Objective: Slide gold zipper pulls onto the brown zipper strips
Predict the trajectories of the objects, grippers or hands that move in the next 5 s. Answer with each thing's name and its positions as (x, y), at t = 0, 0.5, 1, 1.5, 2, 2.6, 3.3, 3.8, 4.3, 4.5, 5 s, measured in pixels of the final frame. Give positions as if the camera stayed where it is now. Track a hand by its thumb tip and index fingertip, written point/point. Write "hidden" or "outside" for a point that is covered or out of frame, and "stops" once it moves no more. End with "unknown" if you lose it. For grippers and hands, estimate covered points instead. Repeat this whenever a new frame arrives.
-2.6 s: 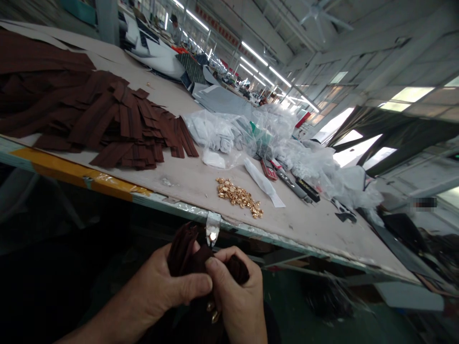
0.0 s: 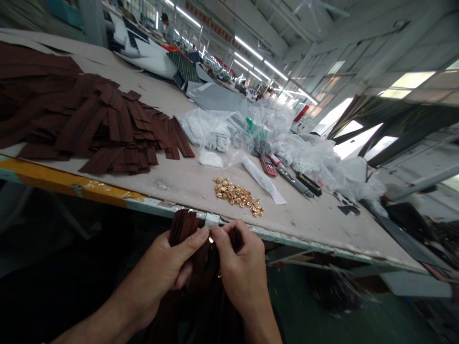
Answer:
bunch of plain brown zipper strips: (182, 230) (186, 236) (185, 241) (180, 241) (175, 244) (182, 247) (175, 243) (172, 235) (179, 231) (179, 230) (181, 235)
bunch of brown zippers with gold pulls: (215, 291) (231, 285) (253, 280) (232, 289) (213, 286) (222, 300) (226, 300) (212, 307) (213, 300) (214, 297) (218, 291)
gold zipper pull: hidden hidden hidden (213, 249) (208, 240) (211, 239) stops
left hand: (208, 228)/(198, 255) (222, 245)/(209, 256) (213, 249)/(202, 262) (207, 252)/(200, 264) (200, 259)/(193, 268) (207, 256)/(205, 277) (203, 249)/(192, 266) (206, 243)/(193, 265) (212, 246)/(201, 263) (214, 243)/(204, 257) (209, 233)/(197, 262)
right hand: (217, 225)/(218, 241) (213, 221)/(217, 232) (253, 209)/(255, 218) (222, 245)/(220, 250) (213, 236)/(214, 236) (210, 262)/(215, 272) (204, 279)/(197, 284) (222, 249)/(213, 269) (214, 249)/(217, 264) (215, 245)/(216, 261) (219, 233)/(219, 252)

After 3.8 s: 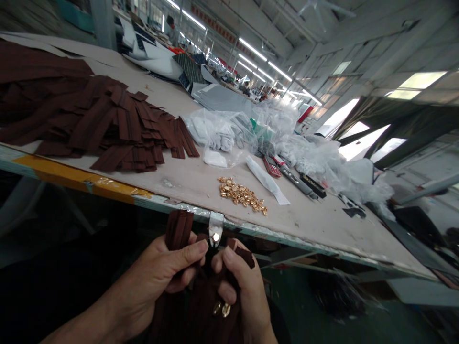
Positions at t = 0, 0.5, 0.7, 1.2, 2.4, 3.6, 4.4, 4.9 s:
bunch of plain brown zipper strips: (179, 232) (185, 228) (185, 227) (186, 232) (189, 237) (189, 240) (194, 258) (192, 257)
bunch of brown zippers with gold pulls: (217, 304) (218, 297) (219, 294) (223, 289) (241, 274) (232, 283) (227, 279) (227, 292)
left hand: (211, 241)/(199, 263) (217, 244)/(206, 260) (219, 241)/(209, 255) (214, 231)/(202, 259) (218, 243)/(207, 256) (213, 244)/(204, 269) (215, 278)/(210, 274) (212, 270)/(217, 259)
right hand: (227, 247)/(218, 266) (219, 247)/(222, 262) (220, 243)/(220, 259) (224, 231)/(224, 250) (236, 204)/(237, 207) (219, 258)/(209, 251) (195, 270)/(201, 251) (214, 263)/(220, 254)

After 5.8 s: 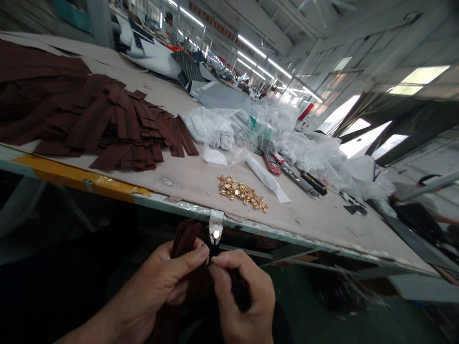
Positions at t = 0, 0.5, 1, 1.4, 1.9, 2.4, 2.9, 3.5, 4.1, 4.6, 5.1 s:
bunch of plain brown zipper strips: (186, 240) (181, 231) (186, 225) (189, 222) (188, 224) (190, 220) (194, 242) (182, 232) (183, 237) (193, 245) (195, 258)
bunch of brown zippers with gold pulls: (237, 291) (223, 301) (220, 295) (220, 290) (222, 288) (227, 282) (232, 272) (245, 268) (222, 289) (232, 287) (230, 278)
gold zipper pull: (216, 234) (216, 234) (216, 234) (216, 234) (216, 234) (216, 234) (231, 257) hidden hidden hidden hidden
gold zipper pull: hidden hidden hidden hidden hidden hidden hidden hidden (212, 245) (216, 236) (216, 236)
left hand: (211, 248)/(203, 258) (209, 241)/(192, 269) (214, 240)/(199, 258) (217, 238)/(209, 256) (221, 233)/(206, 245) (215, 220)/(206, 243) (229, 255)/(216, 255) (210, 243)/(203, 251) (216, 250)/(200, 255) (223, 262)/(206, 265) (216, 270)/(219, 254)
right hand: (219, 273)/(212, 271) (226, 247)/(223, 265) (222, 244)/(228, 257) (220, 241)/(225, 254) (222, 234)/(222, 249) (227, 205)/(227, 219) (227, 213)/(233, 225) (230, 198)/(230, 208) (216, 232)/(219, 226) (226, 244)/(225, 252) (207, 258)/(202, 265)

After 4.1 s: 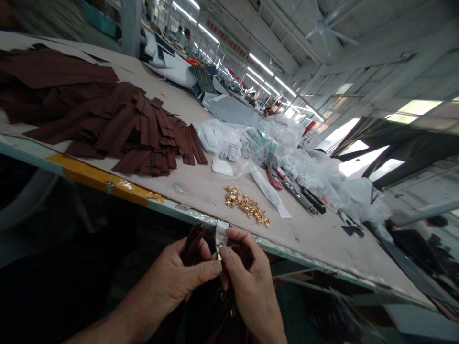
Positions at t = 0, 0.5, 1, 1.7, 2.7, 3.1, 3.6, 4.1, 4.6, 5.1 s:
bunch of plain brown zipper strips: (193, 246) (201, 254) (201, 267) (200, 268) (184, 247) (190, 257) (193, 253) (191, 240) (194, 237) (195, 236)
bunch of brown zippers with gold pulls: (228, 301) (237, 300) (236, 291) (234, 302) (228, 319) (221, 315) (221, 313) (223, 314) (223, 308) (224, 306)
gold zipper pull: (219, 256) (222, 246) stops
left hand: (224, 261)/(207, 265) (230, 274)/(211, 276) (220, 282)/(224, 266) (223, 285)/(223, 274) (203, 244)/(202, 260) (216, 261)/(210, 273) (222, 263)/(213, 269) (218, 254)/(205, 265) (222, 255)/(207, 265) (222, 253)/(208, 263)
right hand: (225, 243)/(226, 237) (233, 256)/(231, 264) (215, 268)/(210, 276) (217, 270)/(216, 285) (232, 266)/(231, 282) (221, 271)/(216, 273) (221, 272)/(223, 265) (228, 260)/(230, 274) (226, 260)/(231, 270) (227, 257)/(233, 267)

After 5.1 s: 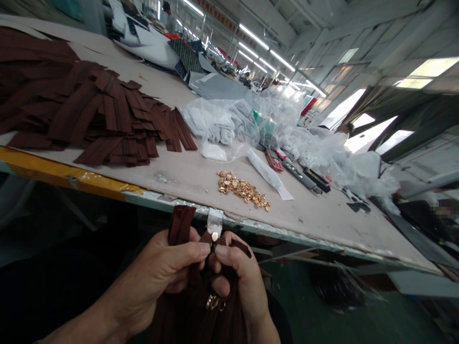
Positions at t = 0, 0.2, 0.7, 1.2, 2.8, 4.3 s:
bunch of brown zippers with gold pulls: (217, 302) (217, 300) (218, 297) (221, 294) (236, 274) (246, 269)
gold zipper pull: (214, 236) (214, 236) (214, 236) (214, 236) (232, 249) hidden
left hand: (213, 244)/(199, 257) (213, 243)/(201, 255) (216, 242)/(202, 249) (218, 238)/(204, 247) (222, 233)/(214, 238) (209, 245)/(198, 255)
right hand: (219, 249)/(227, 258) (218, 247)/(225, 256) (220, 241)/(225, 254) (221, 235)/(221, 254) (227, 200)/(231, 214) (229, 231)/(222, 244)

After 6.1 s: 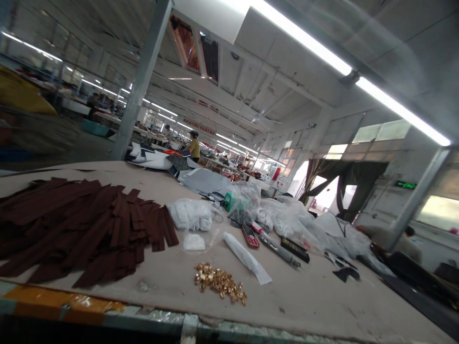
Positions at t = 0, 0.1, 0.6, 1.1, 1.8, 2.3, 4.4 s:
bunch of plain brown zipper strips: hidden hidden outside outside (158, 343) outside hidden

